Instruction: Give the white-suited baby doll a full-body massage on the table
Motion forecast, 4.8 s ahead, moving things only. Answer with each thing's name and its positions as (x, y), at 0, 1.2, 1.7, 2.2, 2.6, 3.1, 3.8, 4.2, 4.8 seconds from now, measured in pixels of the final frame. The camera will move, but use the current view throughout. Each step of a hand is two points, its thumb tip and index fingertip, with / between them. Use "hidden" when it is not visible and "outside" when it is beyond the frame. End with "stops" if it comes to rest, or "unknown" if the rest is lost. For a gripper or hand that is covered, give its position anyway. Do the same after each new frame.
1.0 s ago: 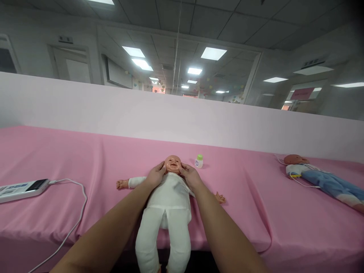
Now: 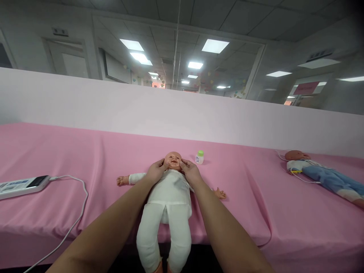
baby doll in white suit: (169, 190) (169, 191) (165, 184) stops
small bottle with green cap: (200, 158) (200, 158) (199, 156) (199, 155) (200, 157) (206, 163) (204, 164) (206, 169) (206, 169)
left hand: (169, 162)/(170, 160) (168, 161)/(168, 159) (191, 150)/(186, 144) unknown
right hand: (179, 162)/(179, 159) (182, 160)/(181, 156) (199, 155)/(198, 151) (196, 157)/(207, 149) (200, 159)/(205, 152) (205, 167)/(210, 156) (205, 167)/(204, 154) (155, 208)/(155, 182) outside/(124, 233)

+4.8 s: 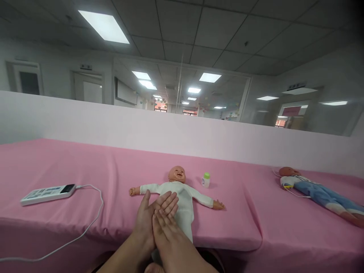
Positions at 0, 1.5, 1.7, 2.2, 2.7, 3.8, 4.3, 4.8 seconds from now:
baby doll in white suit: (179, 198) (179, 198) (178, 198) (175, 199) (178, 197) (172, 200) (178, 201) (177, 201)
left hand: (153, 191)/(168, 191) (170, 210)/(178, 201) (173, 226)/(175, 205) (174, 232)/(176, 213) (185, 222)/(190, 205) (168, 192)/(167, 185) (172, 212)/(176, 199) (177, 191)/(178, 184)
right hand: outside/(150, 217) (176, 237)/(180, 203) (182, 241)/(179, 212) (177, 203)/(177, 189) (184, 215)/(189, 196) (173, 205)/(175, 188) (186, 199)/(188, 188) (187, 202)/(188, 188)

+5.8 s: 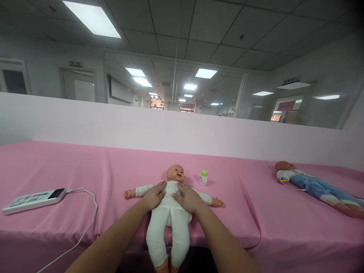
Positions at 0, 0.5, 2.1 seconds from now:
left hand: (165, 192)/(166, 183) (181, 215)/(187, 204) (161, 194)/(162, 187)
right hand: (174, 195)/(178, 183) (183, 213)/(187, 195) (193, 197)/(197, 193)

